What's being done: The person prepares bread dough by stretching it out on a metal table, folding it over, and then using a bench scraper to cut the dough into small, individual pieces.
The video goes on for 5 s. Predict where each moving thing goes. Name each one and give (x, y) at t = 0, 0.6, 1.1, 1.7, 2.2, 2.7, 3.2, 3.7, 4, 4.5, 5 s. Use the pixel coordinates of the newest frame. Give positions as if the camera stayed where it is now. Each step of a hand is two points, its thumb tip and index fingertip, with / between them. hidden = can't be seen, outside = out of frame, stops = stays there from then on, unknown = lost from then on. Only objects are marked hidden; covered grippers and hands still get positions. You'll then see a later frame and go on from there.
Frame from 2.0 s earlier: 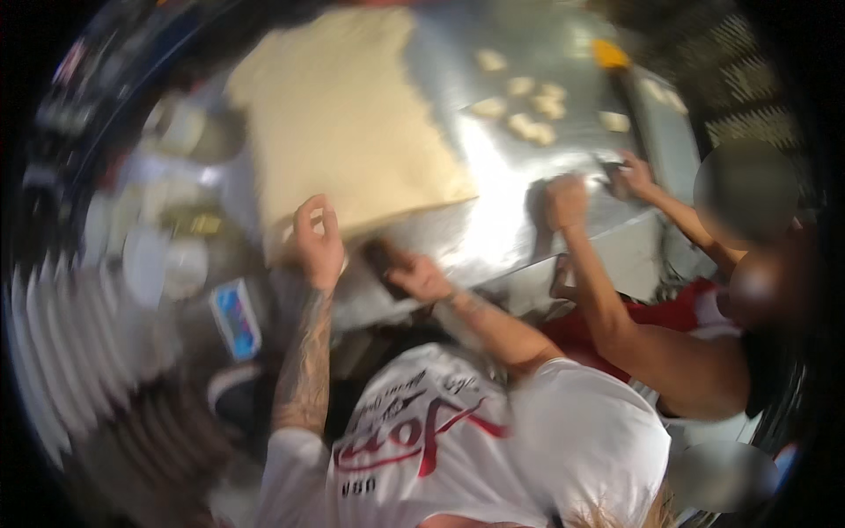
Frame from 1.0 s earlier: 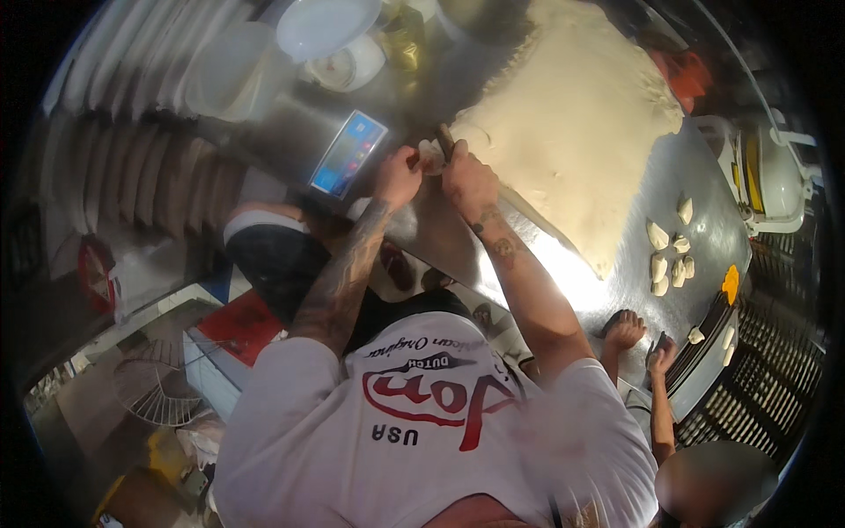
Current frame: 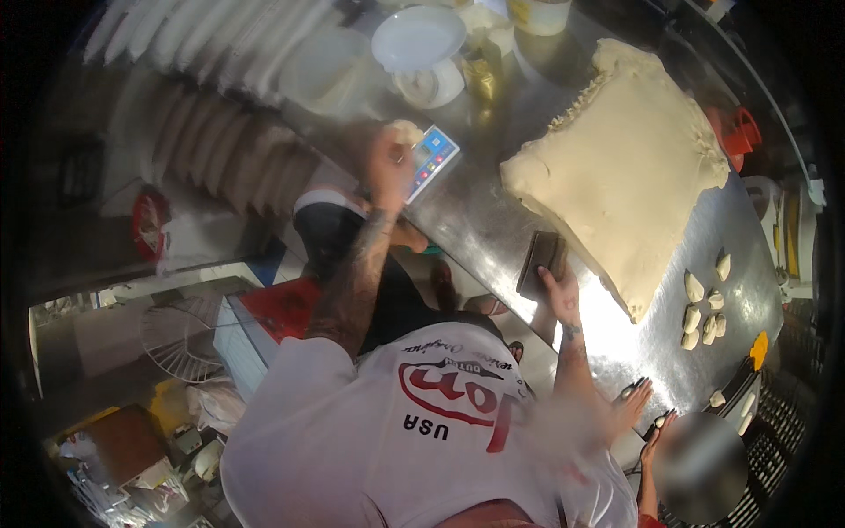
metal bench scraper with dark handle: (540, 264) (523, 206) (542, 253) (524, 243) (538, 167) (527, 175) (617, 264) (658, 333) (656, 338) (628, 341) (517, 277)
long strip of dough: hidden hidden hidden hidden hidden hidden (569, 235) (581, 248) (580, 245) (589, 259) (562, 254)
small dough piece: (405, 133) (405, 134) (473, 143) hidden hidden hidden hidden hidden hidden hidden hidden
left hand: (410, 145)/(402, 133) (496, 181)/(496, 169) (491, 133)/(489, 133) (593, 178)/(596, 164) (528, 190)/(501, 166) (521, 194)/(514, 178) (510, 186)/(490, 157) (528, 191)/(517, 182) (535, 218)/(525, 196) (530, 245)/(528, 221) (484, 224)/(483, 202)
right hand: (543, 270)/(549, 255) (522, 217)/(533, 200) (537, 261)/(548, 255) (526, 253)/(536, 242) (555, 184)/(556, 170) (535, 179)/(538, 178) (636, 287)/(631, 271) (667, 350)/(669, 343) (658, 334)/(658, 328) (621, 334)/(619, 325) (513, 286)/(533, 269)

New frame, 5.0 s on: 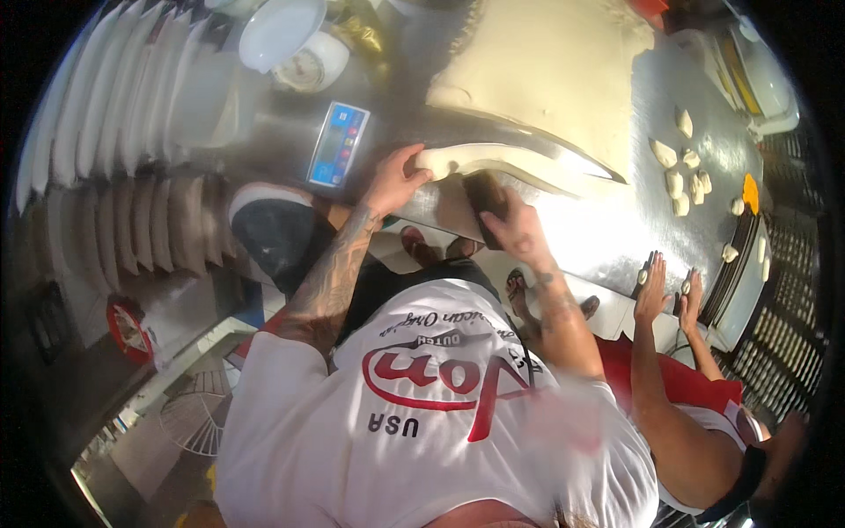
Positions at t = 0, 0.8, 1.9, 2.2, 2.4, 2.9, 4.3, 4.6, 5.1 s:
metal bench scraper with dark handle: (486, 205) (437, 167) (515, 219) (484, 196) (455, 154) (481, 208) (487, 157) (462, 146) (506, 219)
long strip of dough: (518, 161) (518, 162) (529, 164) (529, 164) (540, 170) (537, 166) (554, 172) (552, 175) (547, 173)
small dough piece: hidden (416, 167) (322, 119) (654, 150) hidden hidden hidden hidden hidden
small dough piece: hidden hidden hidden hidden hidden hidden hidden (445, 155) (314, 118)
left hand: (427, 171)/(416, 152) (422, 174)/(410, 156) (321, 111)/(303, 112) (457, 112)/(453, 88) (438, 165)/(428, 146) (442, 168)/(431, 151) (458, 146)/(448, 131) (457, 164)/(451, 144) (318, 116)/(304, 114)
right hand: (487, 215)/(497, 190) (458, 193)/(460, 182) (514, 221)/(519, 205) (487, 204)/(494, 185) (464, 174)/(471, 165) (492, 220)/(493, 200) (491, 174)/(500, 165) (477, 168)/(481, 157) (508, 226)/(510, 210)

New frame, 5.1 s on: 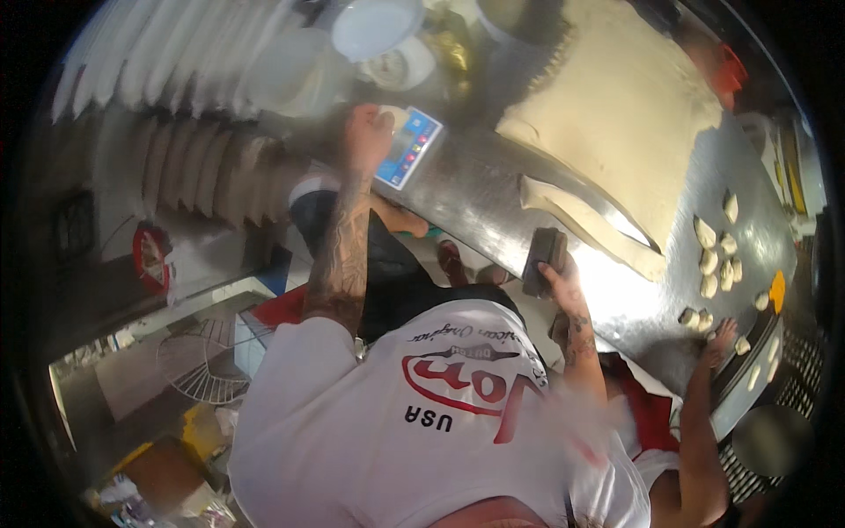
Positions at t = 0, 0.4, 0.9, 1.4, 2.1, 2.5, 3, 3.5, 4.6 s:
metal bench scraper with dark handle: (544, 260) (549, 260) (545, 260) (544, 195) (553, 267) (553, 264) (554, 266) (569, 229) (558, 267)
small dough piece: (392, 117) (389, 122) (508, 133) hidden hidden hidden hidden hidden hidden
small dough piece: hidden hidden hidden (523, 192) (404, 115) (388, 116) (391, 113) hidden hidden
left hand: (397, 117)/(384, 110) (367, 115)/(353, 109) (491, 131)/(478, 110) (526, 200)/(523, 185) (416, 117)/(404, 113) (363, 107)/(348, 101) (386, 106)/(368, 100) (558, 173)/(555, 154) (383, 115)/(372, 108)
right hand: (544, 266)/(550, 252) (548, 266)/(555, 252) (544, 268)/(556, 249) (547, 219)/(554, 215) (550, 272)/(554, 259) (552, 270)/(554, 256) (551, 272)/(555, 256) (565, 241)/(579, 234) (556, 271)/(561, 260)

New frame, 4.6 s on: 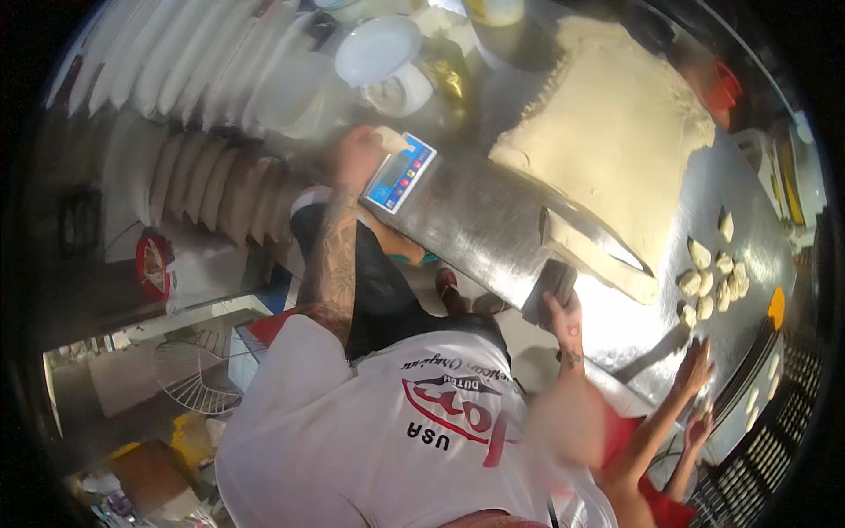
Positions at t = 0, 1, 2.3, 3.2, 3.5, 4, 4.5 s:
metal bench scraper with dark handle: (549, 292) (550, 291) (561, 215) (643, 294) (658, 300) (573, 314) (548, 304)
long strip of dough: (598, 257) (598, 257) (611, 265) (603, 257) (581, 243) (559, 241) (559, 241)
small dough piece: hidden hidden (543, 215) (382, 142) (388, 142) (388, 142) hidden
left hand: (379, 139)/(369, 131) (386, 127)/(367, 119) (540, 227)/(548, 214) (380, 144)/(361, 126) (512, 236)/(508, 193) (465, 179)/(455, 156) (510, 165)/(508, 144)
right hand: (547, 296)/(552, 285) (548, 293)/(554, 282) (561, 234)/(569, 230) (647, 291)/(641, 279) (661, 297)/(648, 287) (575, 318)/(575, 316) (548, 305)/(547, 304)

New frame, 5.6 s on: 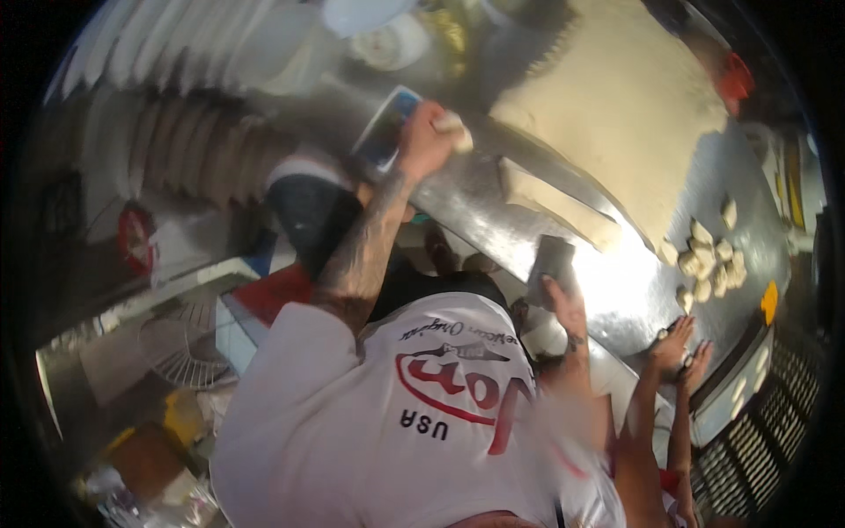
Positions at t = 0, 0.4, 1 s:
small dough piece: (453, 131) (370, 90) (380, 88)
left hand: (454, 134)/(439, 119) (344, 81)/(327, 75) (380, 85)/(359, 75)

